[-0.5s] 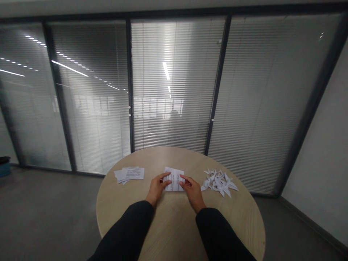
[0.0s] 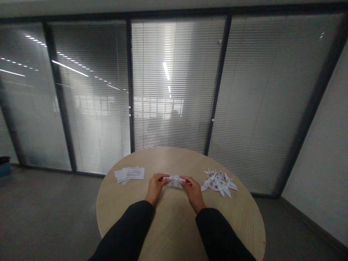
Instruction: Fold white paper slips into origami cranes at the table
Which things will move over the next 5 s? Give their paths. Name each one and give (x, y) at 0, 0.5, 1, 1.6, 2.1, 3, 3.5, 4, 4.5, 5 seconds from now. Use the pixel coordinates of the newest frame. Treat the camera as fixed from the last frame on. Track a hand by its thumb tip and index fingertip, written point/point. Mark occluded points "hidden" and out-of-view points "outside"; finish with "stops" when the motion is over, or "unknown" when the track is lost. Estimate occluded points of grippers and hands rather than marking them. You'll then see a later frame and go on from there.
white paper slip with printed text: (175, 181) (174, 184) (176, 190) (174, 191) (175, 193) (177, 196) (175, 193) (174, 192) (173, 192) (172, 197)
left hand: (170, 179)/(169, 176) (169, 177)/(168, 179) (175, 187)/(172, 176) (174, 182)/(170, 180) (174, 183)/(171, 181) (177, 185)/(176, 179) (174, 183)/(174, 178) (173, 181)/(173, 177) (174, 182)/(172, 175) (171, 178)/(171, 180)
right hand: (180, 181)/(180, 177) (180, 181)/(180, 182) (176, 185)/(176, 187) (175, 186)/(175, 188) (176, 183)/(176, 185) (179, 180)/(178, 185) (177, 182)/(176, 184) (176, 184)/(174, 185) (174, 186)/(174, 189) (172, 189)/(173, 195)

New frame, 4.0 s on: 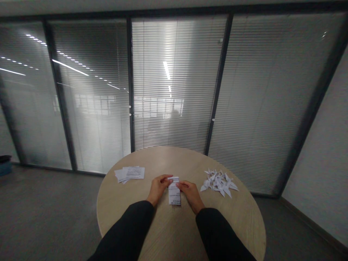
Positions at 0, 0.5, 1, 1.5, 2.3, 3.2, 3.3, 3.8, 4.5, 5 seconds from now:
white paper slip with printed text: (174, 191) (173, 192) (172, 196) (174, 189) (173, 192) (168, 189) (167, 188) (168, 190) (160, 183) (168, 186)
left hand: (173, 180)/(173, 176) (174, 182)/(172, 175) (172, 177)/(171, 180) (171, 179)/(171, 180) (174, 179)/(171, 180) (166, 173)/(165, 178) (165, 173)/(164, 177) (168, 175)/(168, 179) (156, 169)/(157, 174) (166, 174)/(166, 173)
right hand: (176, 184)/(174, 185) (174, 186)/(174, 189) (172, 189)/(174, 194) (177, 183)/(174, 179) (174, 185)/(175, 188) (171, 189)/(172, 190) (170, 189)/(171, 192) (171, 186)/(171, 190) (168, 197)/(169, 201) (170, 188)/(171, 189)

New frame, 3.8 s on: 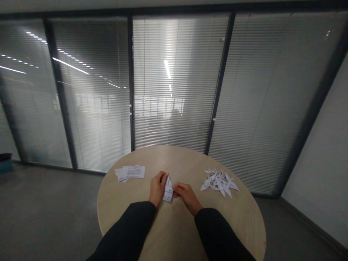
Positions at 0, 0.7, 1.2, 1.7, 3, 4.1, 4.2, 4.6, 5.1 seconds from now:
white paper slip with printed text: (169, 190) (161, 182) (169, 185) (174, 185) (175, 185) (163, 177) (169, 183) (175, 193) (177, 188)
left hand: (169, 174)/(169, 179) (157, 168)/(157, 173) (167, 173)/(166, 173) (176, 180)/(177, 177) (174, 179)/(173, 181) (163, 172)/(162, 176) (168, 176)/(167, 180) (177, 189)/(174, 175) (177, 183)/(176, 185)
right hand: (172, 186)/(171, 190) (169, 197)/(170, 201) (171, 187)/(172, 189) (174, 184)/(174, 183) (174, 184)/(175, 187) (183, 180)/(182, 183) (182, 179)/(181, 181) (175, 185)/(174, 187) (180, 181)/(179, 183)

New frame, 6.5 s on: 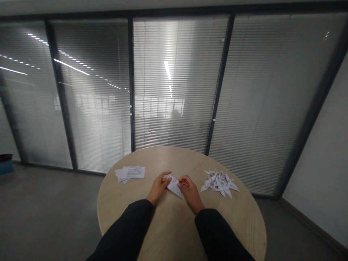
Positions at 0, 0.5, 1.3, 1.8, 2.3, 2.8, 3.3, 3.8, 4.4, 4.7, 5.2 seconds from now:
white paper slip with printed text: (174, 186) (176, 185) (176, 186) (172, 187) (176, 192) (174, 189) (172, 188) (170, 188) (170, 188) (160, 178) (170, 185)
left hand: (172, 178)/(172, 173) (174, 183)/(175, 177) (173, 180)/(171, 180) (170, 176)/(168, 179) (174, 186)/(174, 186) (174, 185)/(174, 183) (172, 181)/(174, 182) (172, 181)/(171, 182) (171, 182)/(170, 183) (161, 174)/(160, 176) (169, 178)/(169, 180)
right hand: (178, 183)/(179, 182) (179, 182)/(178, 178) (179, 181)/(177, 182) (176, 183)/(178, 186) (176, 185)/(176, 186) (176, 185)/(177, 186) (179, 184)/(174, 182) (178, 185)/(173, 180) (176, 186)/(175, 192) (181, 184)/(181, 189) (174, 185)/(172, 184)

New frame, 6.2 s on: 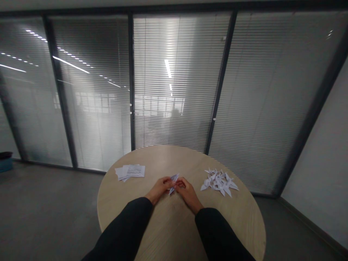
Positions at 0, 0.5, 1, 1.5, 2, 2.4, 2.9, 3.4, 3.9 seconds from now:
left hand: (177, 183)/(176, 184) (175, 180)/(171, 174) (169, 173)/(173, 176) (167, 172)/(172, 176) (168, 173)/(172, 176) (171, 177)/(171, 177) (170, 176)/(170, 176) (169, 174)/(168, 173) (167, 172)/(165, 171)
right hand: (174, 185)/(175, 183) (179, 183)/(179, 184) (182, 181)/(180, 183) (182, 180)/(181, 181) (183, 179)/(182, 180) (179, 181)/(180, 181) (178, 181)/(180, 181) (179, 182)/(178, 174) (180, 181)/(182, 172)

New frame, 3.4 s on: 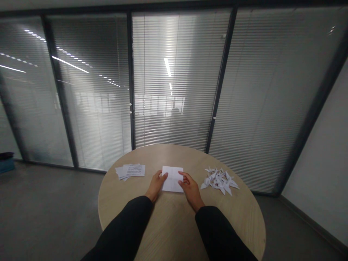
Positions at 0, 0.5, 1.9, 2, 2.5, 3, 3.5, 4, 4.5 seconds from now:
white paper slip with printed text: (172, 179) (173, 178) (175, 184) (175, 183) (175, 183) (174, 182) (174, 187) (173, 183) (174, 187)
left hand: (169, 173)/(168, 172) (167, 171)/(166, 170) (175, 182)/(175, 177) (176, 183)/(174, 177) (176, 183)/(175, 180) (175, 180)/(174, 179) (174, 180)/(174, 180) (169, 174)/(168, 176) (171, 175)/(170, 179)
right hand: (179, 181)/(179, 173) (180, 179)/(183, 171) (184, 180)/(179, 179) (185, 179)/(179, 178) (178, 180)/(177, 179) (177, 180)/(177, 180) stops

